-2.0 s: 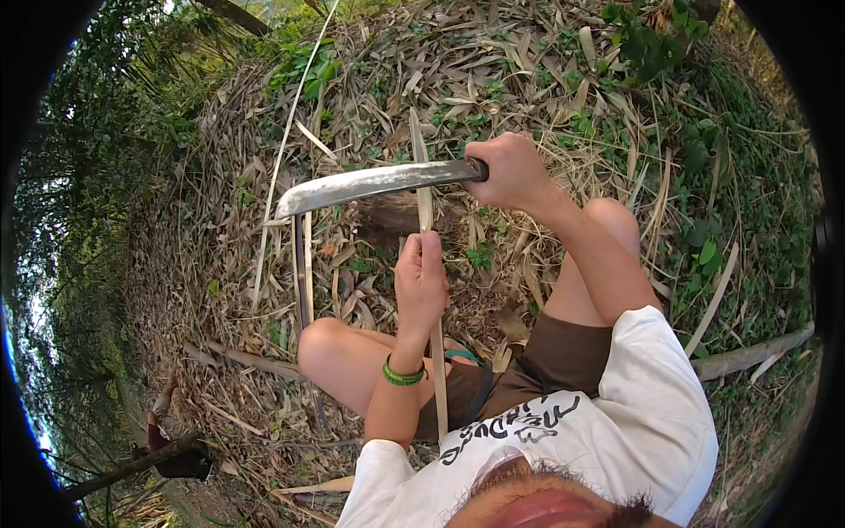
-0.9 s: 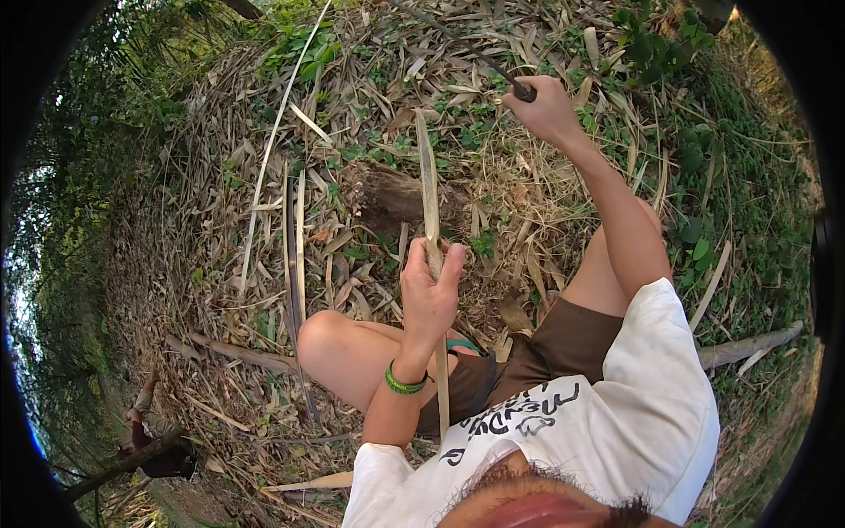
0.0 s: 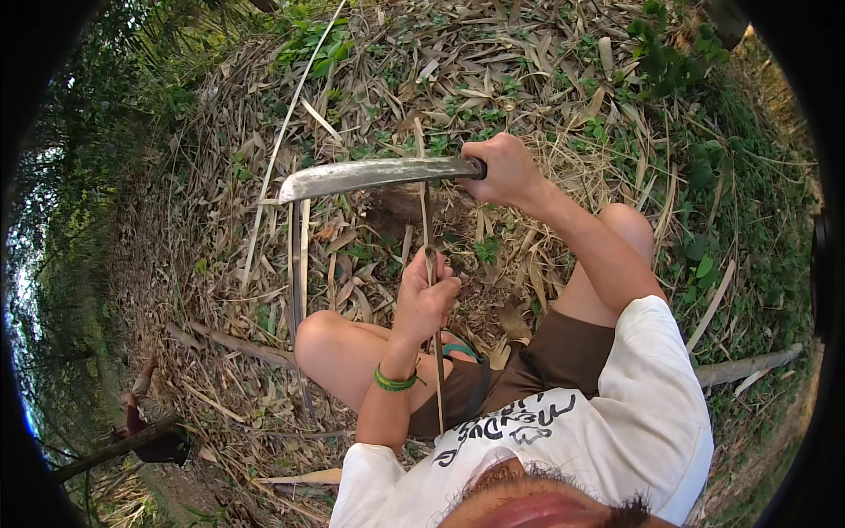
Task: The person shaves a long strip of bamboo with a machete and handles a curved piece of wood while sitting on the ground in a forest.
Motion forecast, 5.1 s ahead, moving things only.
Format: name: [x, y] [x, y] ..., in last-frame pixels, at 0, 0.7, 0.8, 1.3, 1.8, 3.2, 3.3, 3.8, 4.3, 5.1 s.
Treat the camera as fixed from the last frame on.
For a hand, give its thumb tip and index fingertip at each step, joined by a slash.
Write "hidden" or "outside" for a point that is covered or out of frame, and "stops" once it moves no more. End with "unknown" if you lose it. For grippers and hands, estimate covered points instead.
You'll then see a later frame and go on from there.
machete with reddish wooden handle: [409, 169] [460, 88] [449, 96] [425, 146] [440, 107] [421, 85] [401, 148] [521, 37] [404, 195] [408, 216]
pointed bamboo strip with dark outer skin: [434, 293] [439, 301] [440, 302] [438, 290] [435, 282] [425, 256] [428, 252] [442, 286] [431, 266] [439, 274]
left hand: [460, 278]/[438, 274] [436, 249]/[473, 245] [437, 249]/[472, 240] [425, 231]/[467, 230] [445, 223]/[441, 236] [434, 221]/[441, 251] [443, 213]/[444, 242] [458, 274]/[448, 304] [444, 245]/[437, 279] [455, 260]/[444, 295]
right hand: [459, 175]/[474, 169] [501, 133]/[517, 139] [488, 137]/[504, 142] [483, 166]/[497, 164] [462, 165]/[480, 175] [469, 127]/[484, 129] [462, 152]/[480, 147] [534, 85]/[543, 97] [465, 183]/[475, 175] [473, 197]/[486, 184]

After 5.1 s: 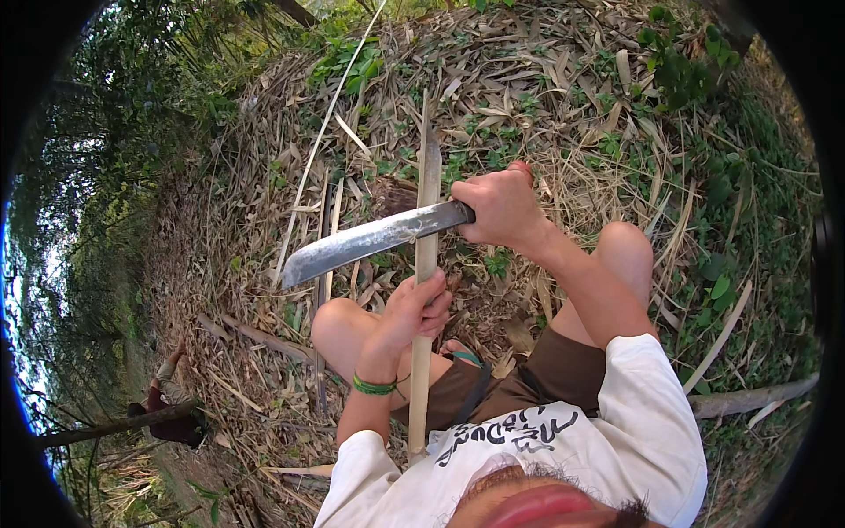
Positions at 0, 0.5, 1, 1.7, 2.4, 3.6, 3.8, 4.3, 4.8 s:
machete with reddish wooden handle: [403, 228] [537, 60] [402, 224] [494, 72] [431, 145] [391, 233] [400, 189] [451, 113] [391, 226]
pointed bamboo strip with dark outer skin: [425, 280] [423, 295] [422, 284] [437, 297] [441, 287] [419, 281] [428, 279] [428, 277] [414, 263]
left hand: [440, 268]/[429, 299] [420, 307]/[428, 337] [410, 255]/[421, 299] [423, 295]/[434, 330] [421, 285]/[443, 329] [407, 241]/[421, 284] [419, 257]/[431, 297] [414, 260]/[427, 305] [403, 224]/[419, 262]
right hand: [462, 212]/[473, 201] [546, 99]/[556, 111] [465, 207]/[471, 199] [514, 123]/[525, 127] [491, 147]/[498, 137] [447, 215]/[462, 204] [461, 180]/[475, 170] [474, 159]/[483, 161] [447, 211]/[464, 201]

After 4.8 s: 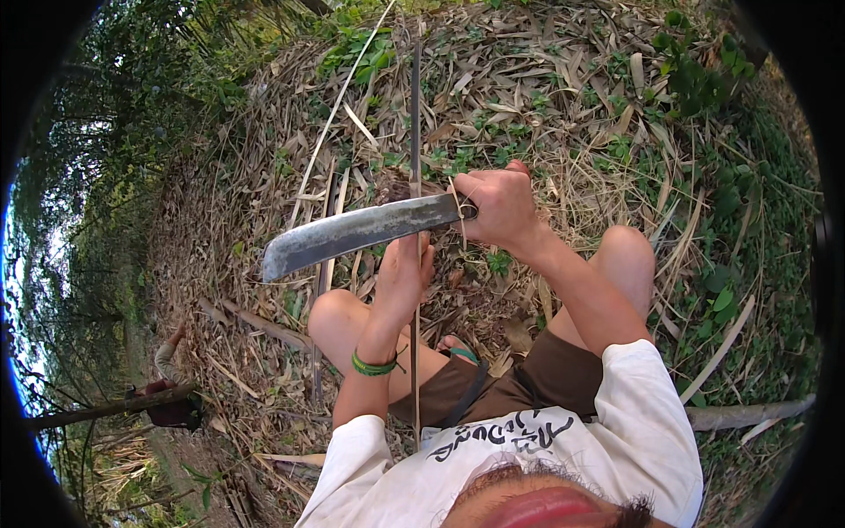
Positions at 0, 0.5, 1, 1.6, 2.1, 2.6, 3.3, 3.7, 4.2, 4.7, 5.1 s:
machete with reddish wooden handle: [393, 219] [455, 96] [436, 112] [527, 57] [503, 80] [490, 78] [424, 154] [420, 168] [411, 176] [399, 178] [413, 200]
pointed bamboo strip with dark outer skin: [415, 257] [426, 268] [438, 282] [447, 307] [432, 287] [429, 291] [208, 268] [209, 225] [212, 210] [213, 205] [216, 215]
left hand: [405, 218]/[419, 256] [415, 248]/[425, 289] [428, 267]/[431, 307] [433, 301]/[434, 340] [446, 268]/[432, 289] [421, 341]/[461, 315] [163, 302]/[202, 259] [190, 247]/[229, 204] [199, 226]/[240, 194] [197, 225]/[237, 189] [198, 236]/[238, 199]
right hand: [451, 207]/[469, 197] [495, 143]/[508, 144] [485, 151]/[498, 146] [529, 102]/[544, 111] [477, 133]/[479, 136] [459, 126]/[465, 131] [428, 195]/[441, 200] [432, 202]/[452, 211] [423, 207]/[440, 221] [420, 205]/[435, 227] [425, 216]/[440, 233]

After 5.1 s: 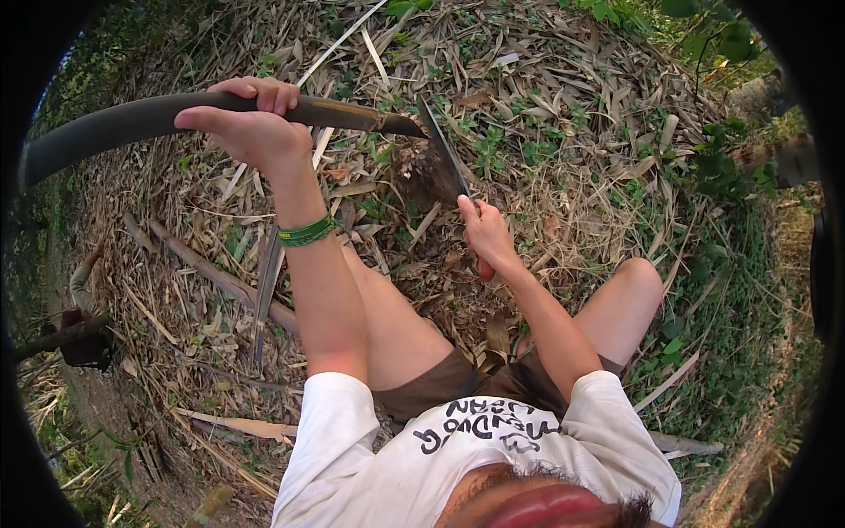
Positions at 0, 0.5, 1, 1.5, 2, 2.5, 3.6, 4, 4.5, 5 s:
machete with reddish wooden handle: [452, 169] [454, 158] [444, 162] [441, 159] [470, 117] [432, 148] [541, 114] [600, 99] [630, 116] [595, 117]
pointed bamboo strip with dark outer skin: [205, 110] [215, 100] [210, 107] [209, 109] [193, 128] [196, 140] [260, 243] [436, 356] [477, 328] [500, 306]
left hand: [165, 140]/[249, 93] [168, 140]/[260, 93] [169, 147]/[260, 96] [172, 144]/[259, 98] [170, 147]/[241, 111] [166, 164]/[235, 121] [171, 276]/[227, 257] [336, 385]/[387, 357] [489, 228]/[519, 257] [548, 217]/[539, 235]
right hand: [464, 194]/[468, 215] [464, 184]/[468, 201] [457, 180]/[462, 201] [448, 180]/[456, 200] [471, 160]/[470, 187] [438, 187]/[447, 211] [493, 136]/[496, 145] [540, 174]/[542, 162] [585, 187]/[576, 174] [596, 183]/[603, 187]

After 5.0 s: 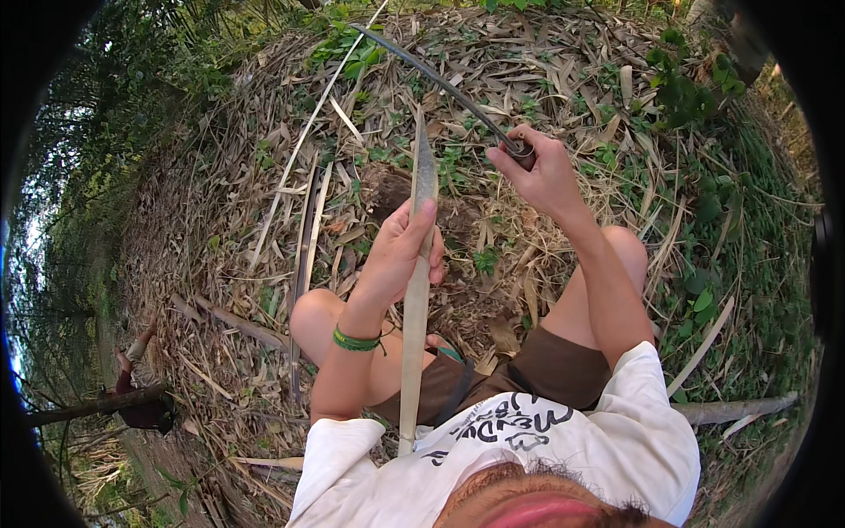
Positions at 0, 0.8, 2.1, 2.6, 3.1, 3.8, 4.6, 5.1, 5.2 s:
machete with reddish wooden handle: [465, 100] [429, 189] [475, 111] [412, 202] [442, 169] [411, 216] [412, 221] [518, 93] [513, 91]
pointed bamboo strip with dark outer skin: [417, 284] [435, 289] [421, 301] [427, 288] [431, 290] [428, 291] [427, 291] [429, 301] [428, 291]
left hand: [430, 198]/[438, 217] [454, 207]/[461, 235] [423, 234]/[440, 277] [418, 211]/[439, 252] [425, 222]/[446, 265] [418, 215]/[441, 255] [417, 217]/[440, 259] [421, 234]/[440, 280] [423, 228]/[441, 269]
right hand: [490, 154]/[507, 156] [487, 174]/[498, 167] [522, 141]/[530, 143] [472, 204]/[481, 198] [500, 162]/[511, 163] [474, 211]/[481, 203] [476, 211]/[484, 204] [534, 135]/[545, 141] [536, 137]/[547, 142]

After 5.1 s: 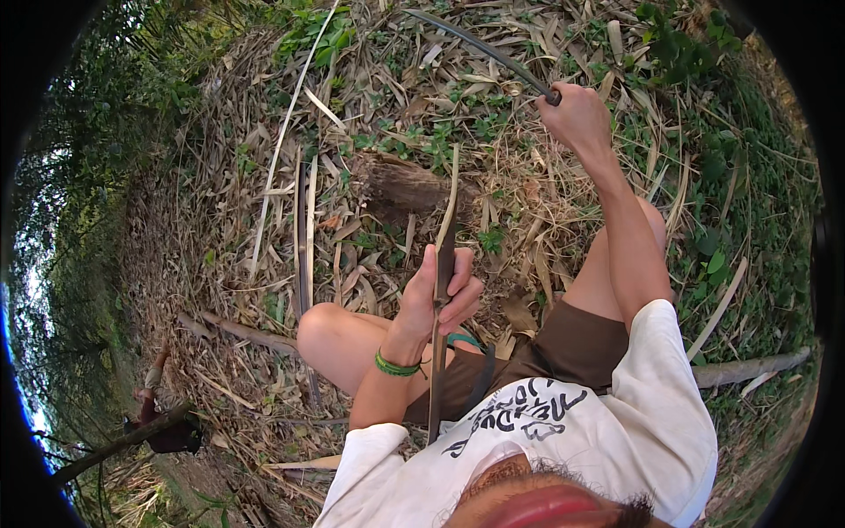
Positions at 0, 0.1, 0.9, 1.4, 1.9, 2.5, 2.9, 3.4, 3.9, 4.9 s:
machete with reddish wooden handle: [507, 62] [502, 61] [463, 87] [430, 186] [472, 71] [417, 191] [469, 81] [437, 168] [488, 78] [462, 96]
left hand: [422, 239]/[450, 285] [423, 230]/[449, 272] [472, 243]/[479, 268] [457, 235]/[466, 261] [447, 238]/[459, 272] [417, 229]/[445, 273] [426, 230]/[451, 273] [435, 216]/[457, 260] [451, 218]/[461, 245] [430, 234]/[444, 248]
right hand: [531, 107]/[543, 112] [533, 108]/[546, 113] [503, 124]/[516, 126] [486, 167]/[495, 162] [509, 113]/[519, 117] [477, 176]/[489, 169] [507, 128]/[520, 131] [491, 162]/[503, 155] [503, 131]/[514, 141] [451, 162]/[440, 161]

